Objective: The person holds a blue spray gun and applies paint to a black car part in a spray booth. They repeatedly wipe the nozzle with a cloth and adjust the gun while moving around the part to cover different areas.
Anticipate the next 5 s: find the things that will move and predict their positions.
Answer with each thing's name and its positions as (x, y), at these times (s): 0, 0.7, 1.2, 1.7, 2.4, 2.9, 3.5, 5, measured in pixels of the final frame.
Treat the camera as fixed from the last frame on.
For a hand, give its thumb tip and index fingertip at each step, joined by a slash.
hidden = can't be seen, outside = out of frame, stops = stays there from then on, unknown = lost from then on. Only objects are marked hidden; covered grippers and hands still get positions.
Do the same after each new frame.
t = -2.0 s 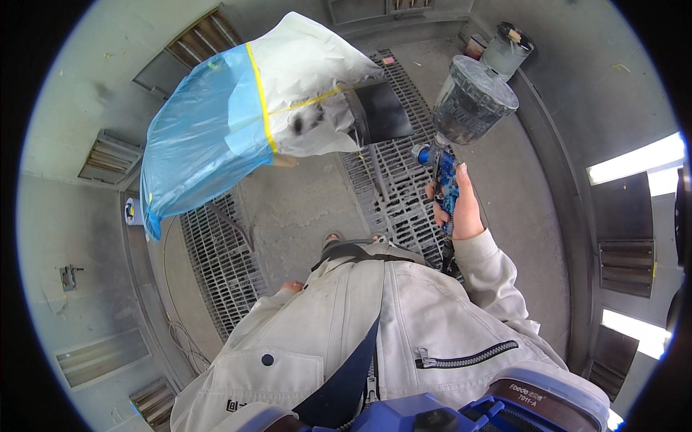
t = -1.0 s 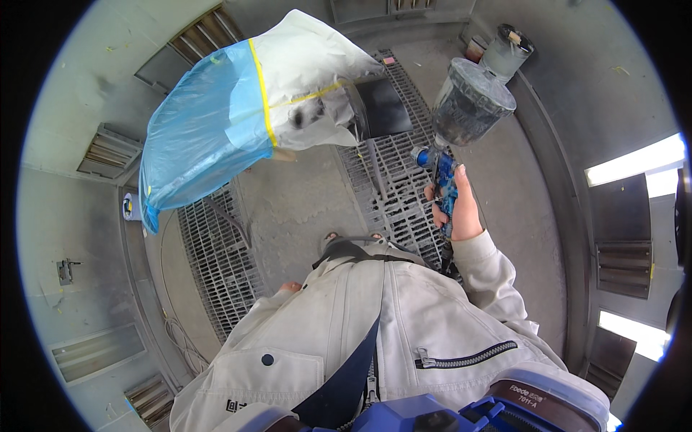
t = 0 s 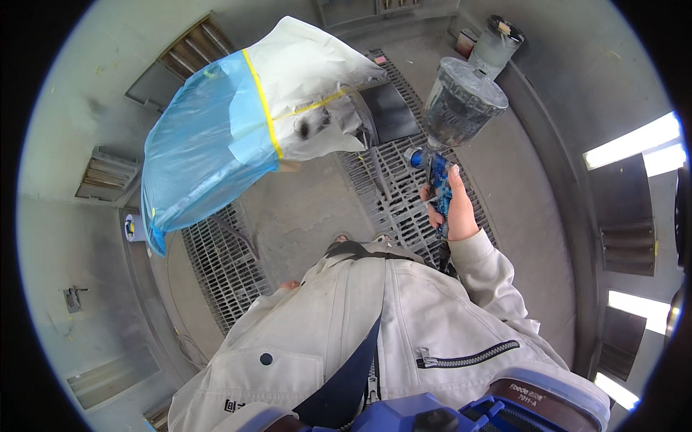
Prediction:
blue spray gun with paint cup: (442, 141) (445, 144) (434, 150) (425, 154) (444, 131) (450, 112) (452, 120) (465, 139)
pale yellow cloth: hidden hidden hidden (281, 264) (279, 256) (313, 200) (340, 164) (368, 192)
black air hose: (442, 262) (414, 268) (390, 273) (372, 274) (418, 247) (458, 222) (473, 217) (483, 212)
left hand: (302, 284)/(303, 285) (293, 271)/(292, 272) (289, 267)/(288, 267) (282, 261)/(280, 260) (274, 252)/(275, 250) (286, 196)/(295, 190) (314, 172)/(326, 153) (391, 204)/(389, 206)
right hand: (454, 165)/(424, 175) (457, 170)/(428, 189) (446, 181)/(410, 191) (435, 185)/(401, 196) (454, 153)/(422, 170) (464, 132)/(435, 148) (474, 135)/(446, 159) (498, 146)/(451, 177)

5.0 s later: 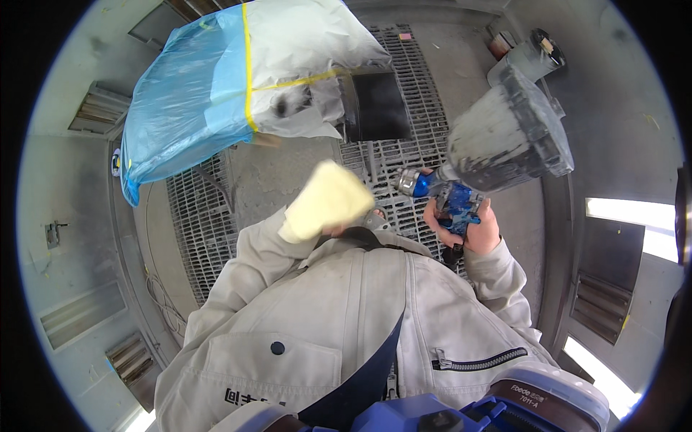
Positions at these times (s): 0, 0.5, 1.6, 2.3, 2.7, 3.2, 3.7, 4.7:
blue spray gun with paint cup: (458, 171) (478, 151) (475, 158) (477, 169) (476, 167) (476, 148) (452, 170) (473, 197)
pale yellow cloth: (330, 199) (348, 270) (302, 122) (364, 105) (379, 125) (392, 229) (373, 273) (343, 263)
black air hose: (449, 261) (451, 263) (447, 266) (448, 262) (448, 262) (419, 256) (377, 301) (346, 291)
left hand: (351, 220)/(352, 218) (345, 253)/(362, 244) (285, 123)/(298, 107) (366, 139)/(387, 108) (372, 159)/(399, 134) (395, 226)/(407, 225) (396, 278)/(403, 273) (338, 280)/(338, 268)
right hand: (493, 197)/(429, 205) (507, 182)/(451, 194) (504, 189)/(450, 198) (503, 196)/(454, 201) (502, 196)/(451, 202) (499, 185)/(445, 190) (469, 220)/(414, 226) (484, 240)/(422, 234)

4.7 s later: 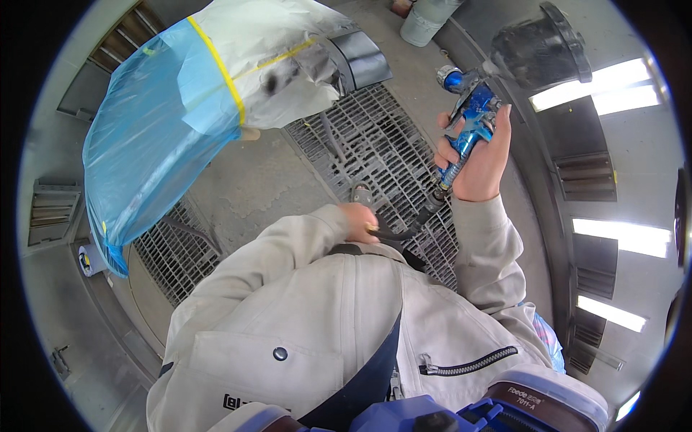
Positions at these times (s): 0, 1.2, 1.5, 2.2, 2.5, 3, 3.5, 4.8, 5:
blue spray gun with paint cup: (487, 84) (488, 133) (465, 125) (506, 106) (466, 80) (478, 58) (454, 51) (448, 13) (466, 26)
pale yellow cloth: (371, 228) (279, 266) (283, 260) (295, 250) (307, 244) (315, 236) (317, 235) (338, 217) (341, 214)
black air hose: (402, 235) (360, 239) (368, 254) (381, 232) (393, 235) (398, 220) (400, 215) (423, 166) (428, 166)
left hand: (375, 245)/(367, 236) (288, 267)/(285, 262) (291, 265)/(289, 258) (302, 254)/(301, 247) (314, 250)/(315, 242) (321, 242)/(321, 234) (324, 239)/(323, 231) (352, 217)/(345, 211) (354, 216)/(349, 207)
right hand: (507, 111)/(463, 128) (499, 163)/(459, 164) (491, 156)/(447, 176) (520, 135)/(477, 142) (505, 103)/(460, 134) (512, 82)/(472, 104) (497, 72)/(462, 109) (477, 18)/(453, 44) (497, 43)/(468, 68)

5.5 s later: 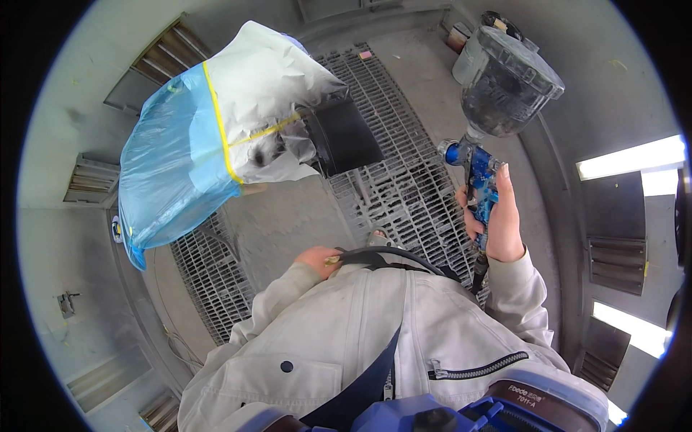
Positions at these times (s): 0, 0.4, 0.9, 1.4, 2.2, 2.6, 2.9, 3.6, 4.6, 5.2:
blue spray gun with paint cup: (479, 134) (483, 118) (450, 162) (460, 224) (419, 242) (415, 226) (406, 216) (399, 230) (406, 234) (410, 231)
pale yellow cloth: (332, 259) (411, 241) (393, 273) (378, 309) (296, 256) (247, 289) (248, 288) (250, 285) stops
black air hose: (403, 254) (447, 284) (399, 314) (372, 349) (328, 349) (324, 339) (320, 332) (323, 337) (324, 336) (328, 335)
left hand: (340, 265)/(340, 256) (433, 245)/(438, 232) (412, 283)/(418, 272) (395, 325)/(399, 315) (296, 229)/(305, 234) (234, 274)/(242, 279) (250, 294)/(250, 296) (258, 283)/(254, 284) stops
right hand: (505, 165)/(464, 189) (517, 155)/(472, 185) (483, 201)/(434, 229) (478, 268)/(422, 275) (434, 290)/(385, 291) (409, 266)/(371, 246) (377, 250)/(368, 245) (365, 263)/(361, 258) (369, 264)/(366, 264) (372, 264)/(368, 257)

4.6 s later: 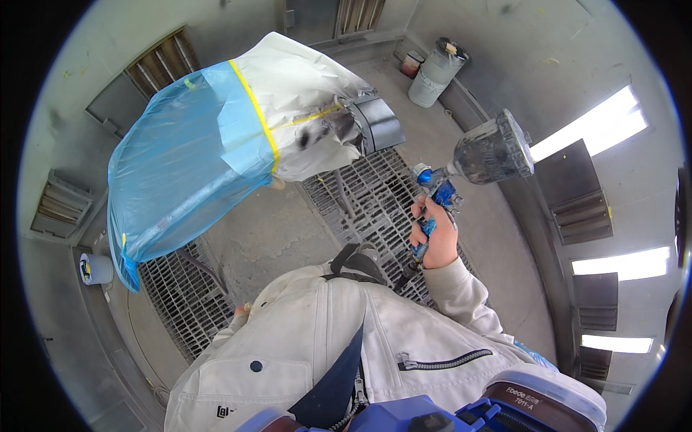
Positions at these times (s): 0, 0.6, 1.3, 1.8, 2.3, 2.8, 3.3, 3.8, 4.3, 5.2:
blue spray gun with paint cup: (454, 168) (455, 168) (454, 174) (452, 175) (450, 172) (452, 171) (452, 172) (454, 168) (458, 146) (456, 134)
pale yellow cloth: (248, 308) (249, 306) (251, 309) (250, 308) (251, 306) (250, 306) (251, 306) (253, 305) (268, 305) (282, 304)
black air hose: (398, 287) (399, 287) (400, 291) (399, 291) (398, 290) (401, 290) (403, 290) (407, 284) (433, 261) (470, 227)
left hand: (257, 301)/(251, 305) (258, 301)/(253, 305) (259, 302)/(254, 306) (258, 301)/(254, 305) (258, 300)/(254, 304) (257, 299)/(254, 303) (257, 299)/(254, 303) (259, 299)/(257, 302) (277, 298)/(272, 302) (294, 300)/(285, 307)
right hand: (431, 200)/(424, 204) (431, 201)/(423, 201) (431, 206)/(424, 207) (428, 207)/(422, 208) (428, 205)/(422, 204) (429, 204)/(422, 203) (430, 206)/(424, 205) (432, 201)/(427, 200) (445, 179)/(434, 179) (453, 163)/(445, 166)

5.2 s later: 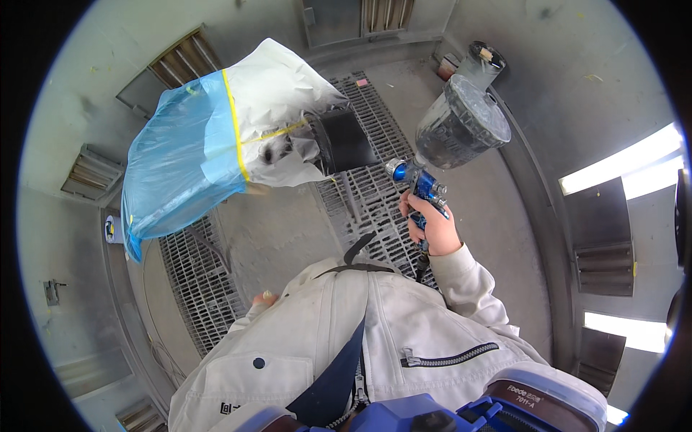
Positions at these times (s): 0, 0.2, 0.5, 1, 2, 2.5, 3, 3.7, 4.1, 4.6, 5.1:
blue spray gun with paint cup: (425, 161) (426, 163) (431, 166) (428, 167) (436, 165) (437, 165) (437, 166) (438, 166) (436, 166) (436, 166) (441, 168)
pale yellow cloth: (268, 295) (272, 300) (271, 305) (276, 302) stops
black air hose: (418, 276) (325, 261) (433, 275) (339, 265) (337, 263) (340, 263) stops
left hand: (279, 294)/(271, 298) (284, 298)/(276, 302) (283, 304)/(278, 308) (288, 303)/(280, 306) (284, 303)/(281, 307) (288, 307)/(282, 312) stops
right hand: (413, 197)/(405, 199) (417, 199)/(409, 201) (423, 202)/(414, 203) (422, 205)/(413, 205) (427, 202)/(418, 203) (428, 202)/(420, 203) stops

